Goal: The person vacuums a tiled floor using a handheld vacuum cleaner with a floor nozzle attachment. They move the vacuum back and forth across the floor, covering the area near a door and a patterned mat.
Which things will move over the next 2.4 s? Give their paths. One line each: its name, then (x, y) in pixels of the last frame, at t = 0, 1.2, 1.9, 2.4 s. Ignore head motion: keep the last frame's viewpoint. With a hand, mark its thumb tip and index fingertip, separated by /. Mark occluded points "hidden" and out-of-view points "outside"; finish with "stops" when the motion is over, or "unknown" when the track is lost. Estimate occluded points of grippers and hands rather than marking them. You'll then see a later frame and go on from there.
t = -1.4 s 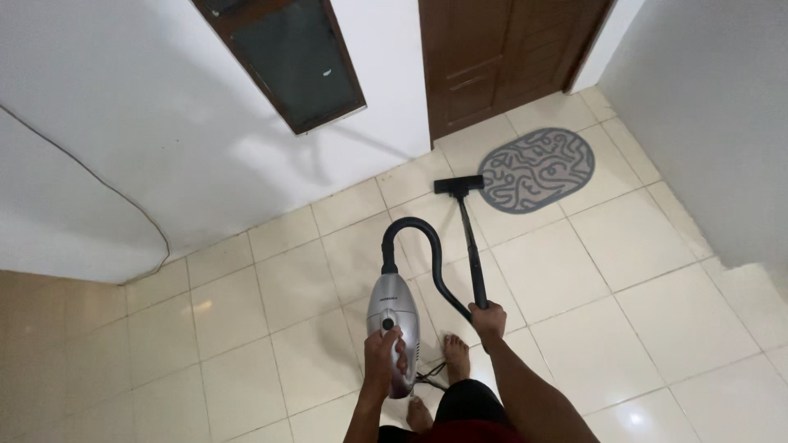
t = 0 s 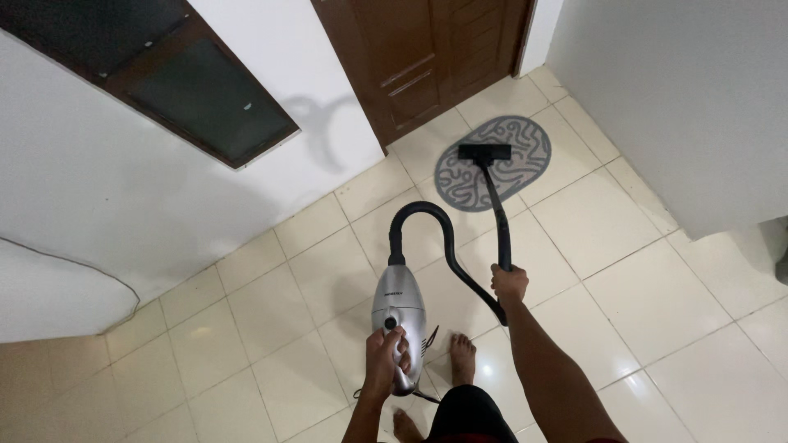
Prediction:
silver handheld vacuum cleaner: (398, 325) (369, 358) (415, 329) (478, 328)
black vacuum wand with floor nozzle: (501, 221) (500, 292) (538, 275) (577, 277)
left hand: (399, 328)/(402, 338) (373, 357)/(376, 368) (420, 332)/(421, 341) (478, 331)/(478, 342)
right hand: (494, 267)/(494, 276) (492, 346)/(491, 356) (519, 334)/(519, 342) (574, 359)/(572, 368)

